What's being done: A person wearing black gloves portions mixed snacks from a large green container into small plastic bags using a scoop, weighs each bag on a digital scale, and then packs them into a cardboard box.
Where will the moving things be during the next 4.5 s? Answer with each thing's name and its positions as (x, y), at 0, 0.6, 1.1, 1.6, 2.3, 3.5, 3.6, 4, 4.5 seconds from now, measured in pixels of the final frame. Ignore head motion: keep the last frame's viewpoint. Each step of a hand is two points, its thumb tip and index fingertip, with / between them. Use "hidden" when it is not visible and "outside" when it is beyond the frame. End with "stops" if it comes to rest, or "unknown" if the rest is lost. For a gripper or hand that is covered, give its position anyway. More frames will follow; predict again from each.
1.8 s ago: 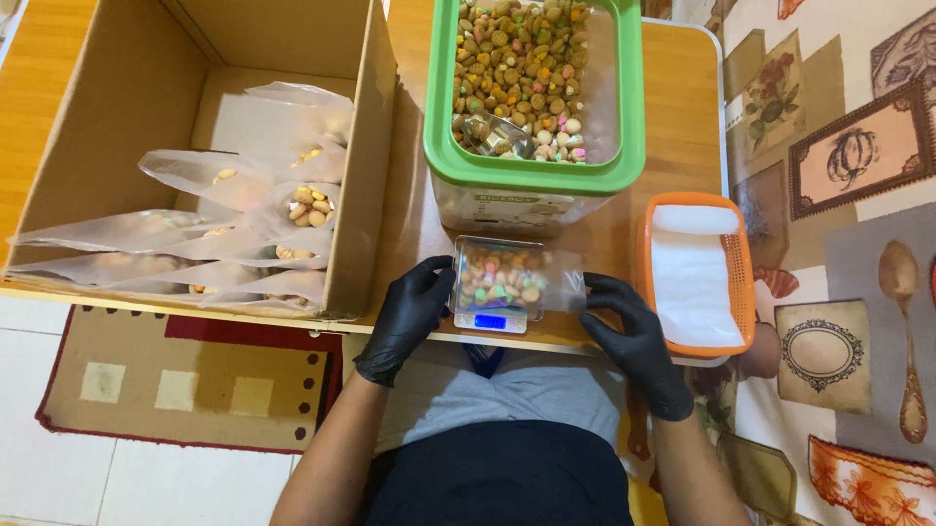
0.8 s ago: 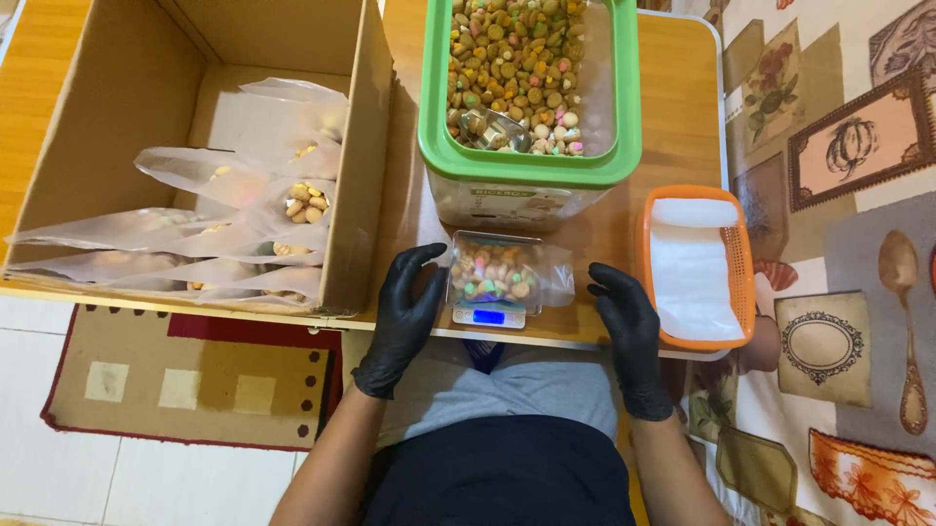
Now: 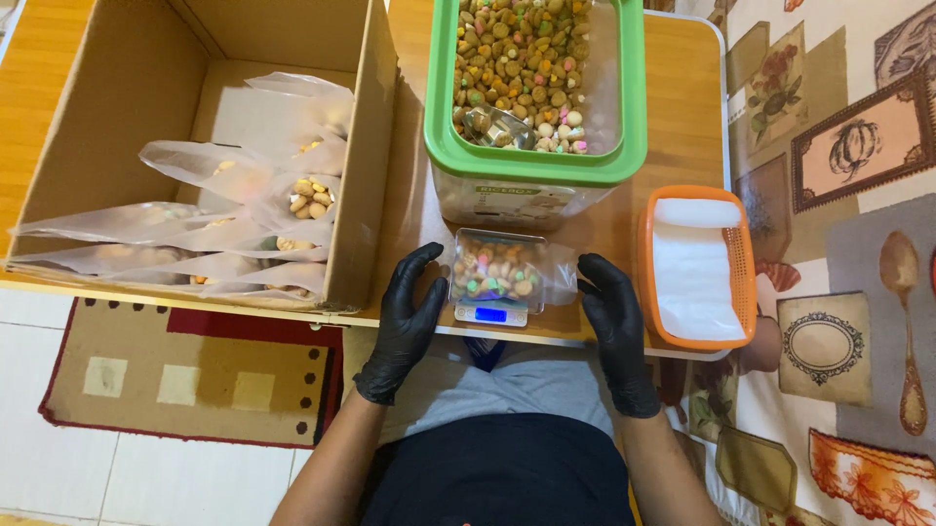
clear plastic bag of mixed snacks: (506, 273) (506, 273) (506, 273) (506, 273) (505, 272) (441, 244) (433, 242) (426, 245) (559, 265)
left hand: (444, 280)/(436, 245) (445, 280)/(438, 246) (446, 280)/(439, 247) (445, 279)/(438, 248) (447, 282)/(440, 250) (458, 289)/(429, 213) (452, 285)/(421, 210) (449, 289)/(413, 213) (552, 317)/(534, 249)
right hand: (585, 295)/(594, 260) (584, 293)/(592, 258) (582, 293)/(591, 258) (583, 292)/(591, 258) (556, 284)/(560, 282) (515, 314)/(520, 305) (517, 314)/(515, 310) (501, 311)/(498, 306) (586, 301)/(625, 224)

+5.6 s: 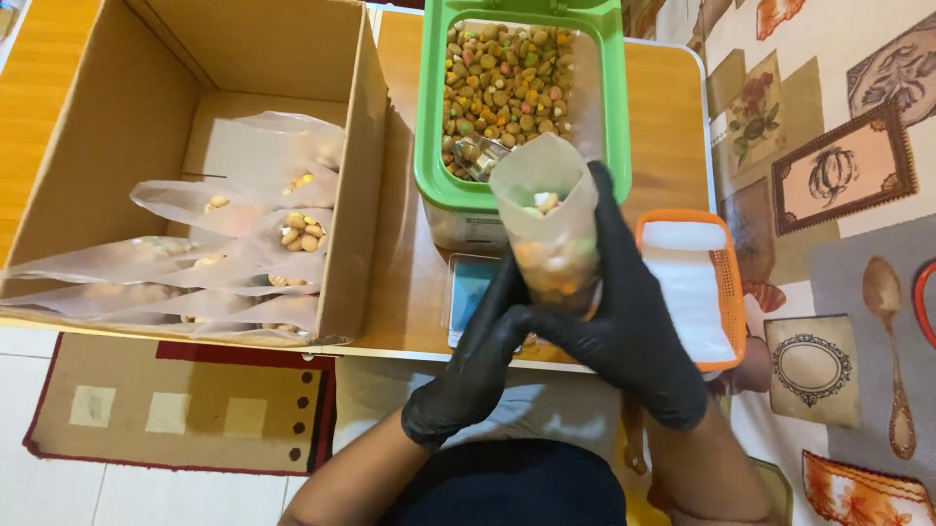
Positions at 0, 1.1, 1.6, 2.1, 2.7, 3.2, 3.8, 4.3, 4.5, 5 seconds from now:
clear plastic bag of mixed snacks: (551, 226) (593, 185) (586, 186) (589, 183) (588, 186) (589, 176) (516, 362) (518, 408) (520, 419) (530, 409)
left hand: (529, 299)/(533, 227) (543, 229)/(542, 167) (530, 216)/(517, 159) (536, 219)/(509, 155) (547, 227)/(529, 163) (549, 232)/(537, 168) (499, 356)/(530, 320) (495, 383)/(529, 363) (501, 397)/(534, 379) (507, 414)/(539, 359)
right hand: (523, 315)/(589, 164) (580, 198)/(569, 152) (581, 194)/(570, 158) (580, 187)/(570, 157) (579, 187)/(569, 158) (571, 200)/(588, 135) (575, 341)/(556, 332) (537, 346)/(507, 338) (523, 359)/(490, 332) (549, 362)/(519, 348)

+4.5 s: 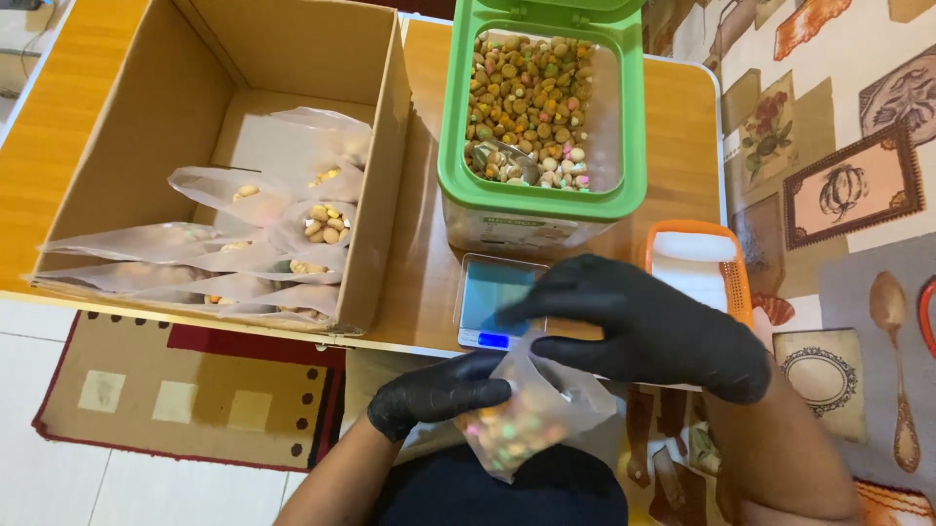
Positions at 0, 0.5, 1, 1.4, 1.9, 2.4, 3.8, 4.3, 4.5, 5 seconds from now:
clear plastic bag of mixed snacks: (529, 408) (538, 400) (560, 331) (514, 303) stops
left hand: (510, 390)/(542, 376) (515, 407)/(547, 357) (463, 298)/(462, 287) (457, 288)/(453, 276) (457, 291)/(459, 280) (455, 289)/(452, 276) (450, 296)/(447, 268) stops
right hand: (535, 347)/(505, 321) (558, 356)/(530, 342) (596, 335)/(571, 304) (562, 276)/(546, 262) (563, 269)/(558, 262) (588, 283)/(580, 261) (599, 281)/(595, 263) (596, 290)/(589, 272) stops

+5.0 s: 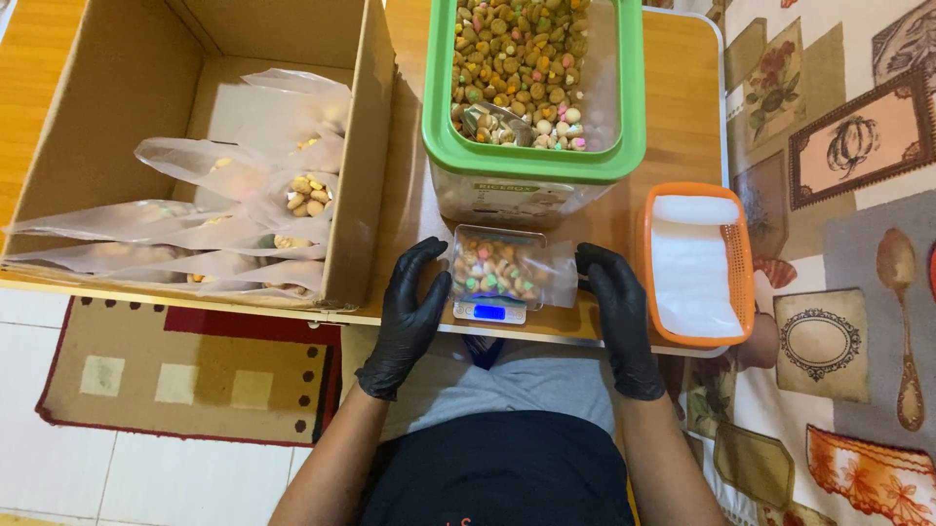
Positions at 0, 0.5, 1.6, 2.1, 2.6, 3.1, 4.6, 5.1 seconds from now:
clear plastic bag of mixed snacks: (506, 270) (506, 270) (502, 274) (473, 275) (443, 277) (425, 272) (419, 266) (417, 266)
metal scoop: (496, 123) (496, 123) (496, 123) (496, 123) (497, 125) (497, 128) (513, 142) (493, 140)
left hand: (447, 274)/(442, 245) (449, 274)/(443, 245) (445, 276)/(441, 249) (435, 270)/(455, 248) (384, 276)/(434, 263) (365, 260)/(417, 248) (367, 265)/(412, 240) (360, 266)/(401, 245)
right hand: (593, 261)/(585, 244) (590, 260)/(579, 249) (558, 255)/(556, 259) (497, 243)/(499, 256) (512, 137)/(535, 133) (509, 155)/(537, 153) (543, 132)/(572, 129) (517, 135)/(520, 136)

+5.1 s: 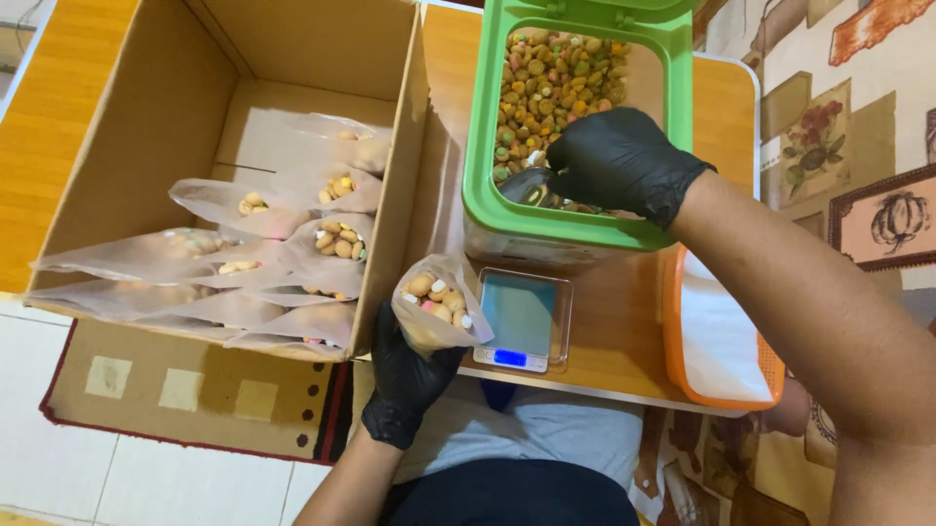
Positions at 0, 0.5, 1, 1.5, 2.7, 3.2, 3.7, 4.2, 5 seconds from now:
clear plastic bag of mixed snacks: (440, 307) (440, 306) (440, 309) (442, 306) (443, 304) (441, 303) (449, 302) (457, 278) (471, 283)
metal scoop: (528, 187) (520, 186) (519, 188) (521, 183) (517, 179) (517, 189) (544, 148) (539, 115) (536, 203)
left hand: (383, 304)/(425, 284) (381, 306)/(420, 287) (379, 304)/(416, 286) (387, 299)/(433, 285) (389, 299)/(433, 286) (389, 296)/(432, 282) (391, 301)/(437, 276) (404, 288)/(444, 267) (417, 290)/(458, 269)
right hand: (553, 184)/(555, 184) (545, 180)/(541, 188) (546, 183)/(551, 189) (541, 184)/(551, 190) (539, 182)/(545, 180) (530, 191)/(536, 192) (586, 119)/(608, 135) (587, 83)/(612, 104) (634, 104)/(675, 178)

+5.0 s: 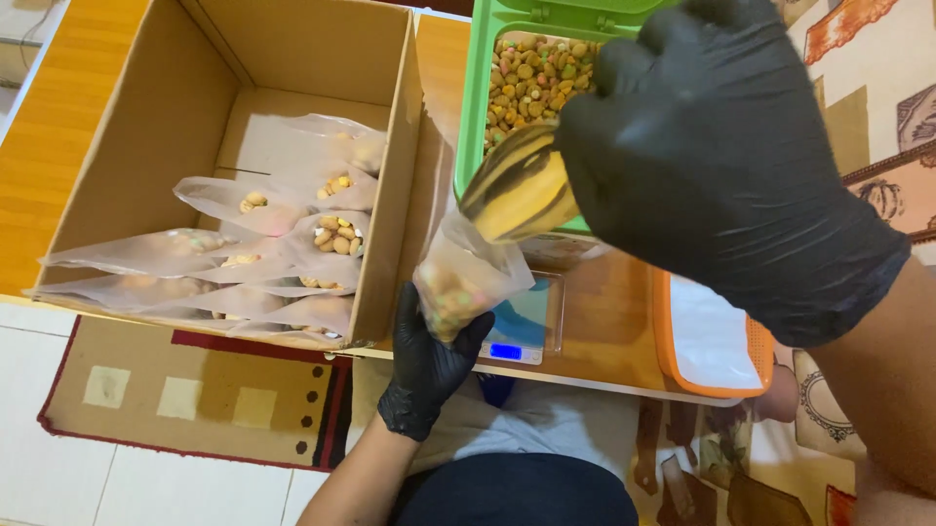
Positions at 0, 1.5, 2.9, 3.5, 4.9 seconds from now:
clear plastic bag of mixed snacks: (467, 278) (480, 310) (537, 304) (525, 307) (529, 309)
left hand: (414, 284)/(454, 265) (450, 319)/(467, 305) (473, 305)/(467, 292) (468, 302)/(472, 293) (463, 330)/(454, 293)
right hand: (611, 93)/(651, 160) (508, 345)/(510, 318) (575, 321)/(569, 316) (573, 336)/(575, 335) (609, 338)/(615, 310)

